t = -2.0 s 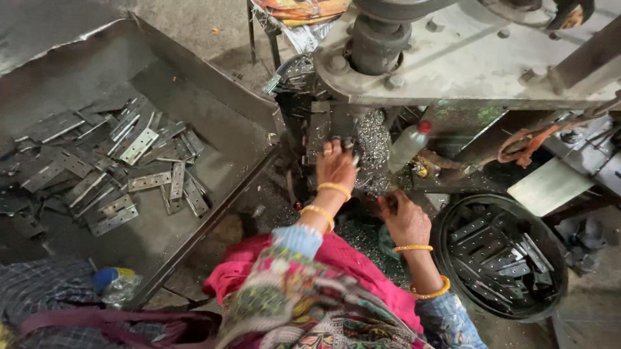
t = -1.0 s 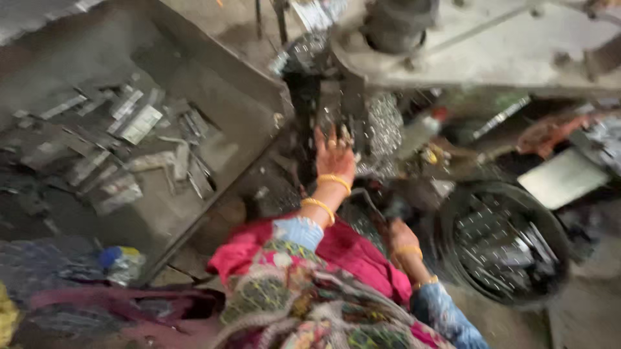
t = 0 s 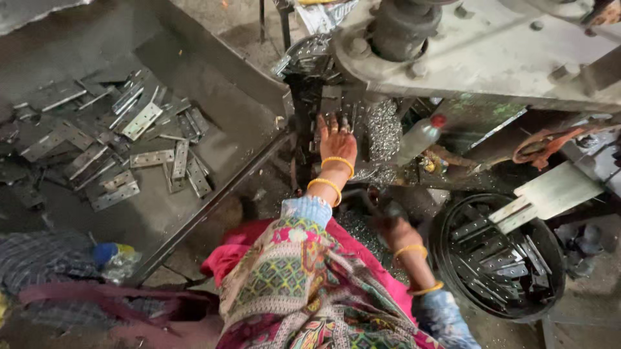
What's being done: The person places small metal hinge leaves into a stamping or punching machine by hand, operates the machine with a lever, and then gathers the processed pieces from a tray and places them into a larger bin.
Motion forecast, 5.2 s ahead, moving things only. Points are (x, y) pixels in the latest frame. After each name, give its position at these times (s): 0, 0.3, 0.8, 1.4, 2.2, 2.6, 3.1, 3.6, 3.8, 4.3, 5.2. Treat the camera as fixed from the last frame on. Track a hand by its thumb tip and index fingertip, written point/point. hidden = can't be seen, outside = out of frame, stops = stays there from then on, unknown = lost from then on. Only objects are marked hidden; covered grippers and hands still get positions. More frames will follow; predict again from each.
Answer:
bent metal lever handle: (372, 206) (370, 206) (385, 215) (383, 200) (378, 196) (379, 210) (372, 213) (372, 210) (370, 213) (370, 212) (377, 197)
steel hinge: (180, 159) (180, 159) (180, 159) (196, 149) (333, 158) (349, 142) (347, 131) (347, 120) (347, 116) (347, 112) (348, 149)
left hand: (339, 136)/(336, 123) (347, 139)/(348, 126) (314, 143)/(314, 133) (250, 164)/(243, 155) (346, 161)/(343, 155) (358, 165)/(351, 144) (358, 159)/(352, 140) (346, 144)/(347, 131) (344, 138)/(344, 123) (348, 137)/(348, 123) (350, 166)/(345, 150)
right hand: (378, 223)/(389, 227) (378, 225)/(380, 224) (393, 214)/(405, 211) (392, 192)/(406, 190) (382, 182)/(398, 166) (385, 217)/(397, 213) (379, 235)/(388, 233) (384, 232)/(389, 228) (376, 233)/(385, 234) (375, 232)/(384, 236) (384, 202)/(398, 202)

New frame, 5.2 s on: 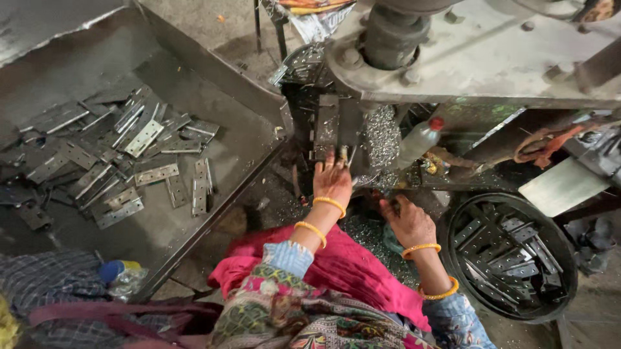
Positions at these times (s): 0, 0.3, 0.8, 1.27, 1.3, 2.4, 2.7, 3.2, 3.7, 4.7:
bent metal lever handle: (376, 199) (371, 216) (373, 218) (372, 215) (372, 214) (382, 203) (380, 209) (380, 209) (373, 210) (373, 217)
steel hinge: (344, 153) (343, 135) (347, 135) (346, 130) (346, 130) hidden hidden hidden hidden hidden
steel hinge: (199, 197) (199, 197) (199, 197) (199, 197) (199, 197) (195, 168) (376, 179) (351, 155) (344, 126) (346, 126)
left hand: (349, 169)/(343, 153) (352, 155)/(346, 146) (356, 156)/(350, 140) (346, 147)/(347, 133) (345, 148)/(346, 134) (215, 169)/(213, 170) (372, 194)/(362, 176) (352, 165)/(346, 149) (354, 159)/(348, 149) (344, 142)/(347, 126)
right hand: (384, 202)/(398, 202) (378, 234)/(389, 233) (378, 236)/(386, 240) (382, 236)/(386, 237) (384, 235)/(388, 236) (391, 193)/(401, 190) (385, 206)/(399, 181) (391, 206)/(399, 187) (384, 235)/(392, 221) (376, 236)/(386, 237)

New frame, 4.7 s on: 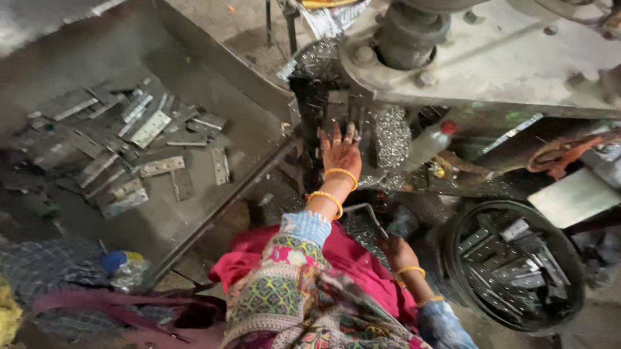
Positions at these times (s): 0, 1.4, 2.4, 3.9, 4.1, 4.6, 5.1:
bent metal lever handle: (375, 218) (380, 204) (374, 213) (379, 207) (381, 205) (391, 216) (375, 208)
steel hinge: (353, 126) (351, 155) (351, 127) hidden hidden hidden hidden
steel hinge: (220, 166) (220, 166) (220, 166) (199, 147) (235, 143) (405, 193) (352, 146)
left hand: (350, 142)/(353, 126) (351, 170)/(348, 151) (353, 150)/(350, 135) (213, 152)/(206, 145) (253, 154)/(240, 137) (395, 194)/(390, 176) (352, 162)/(349, 141)
right hand: (377, 237)/(386, 239) (385, 211)/(400, 209) (382, 237)/(389, 235) (393, 205)/(404, 201) (389, 206)/(401, 196) (402, 204)/(407, 198) (383, 229)/(393, 215)

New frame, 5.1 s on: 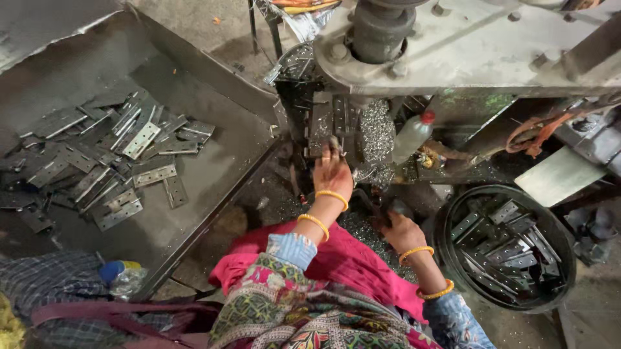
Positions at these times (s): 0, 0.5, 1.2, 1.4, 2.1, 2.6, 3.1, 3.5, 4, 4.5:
bent metal lever handle: (370, 204) (366, 201) (368, 212) (370, 210) (370, 214) (371, 209) (381, 203) (382, 194) (372, 204) (369, 213)
steel hinge: (337, 143) (337, 126) (338, 134) (341, 129) (340, 129) (341, 122) (352, 149) (347, 125) (342, 136) (339, 130)
left hand: (344, 160)/(339, 140) (352, 154)/(341, 138) (346, 157)/(338, 140) (346, 157)/(341, 146) (345, 157)/(343, 143) (339, 144)/(339, 134) (348, 175)/(341, 152) (365, 142)/(362, 131) (354, 162)/(344, 145) (348, 162)/(341, 143)
right hand: (379, 224)/(388, 210) (376, 220)/(384, 223) (375, 230)/(384, 234) (380, 227)/(391, 227) (381, 238)/(384, 235) (383, 233)/(390, 231) (387, 197)/(400, 196) (386, 188)/(397, 187) (384, 214)/(393, 213) (375, 229)/(383, 235)

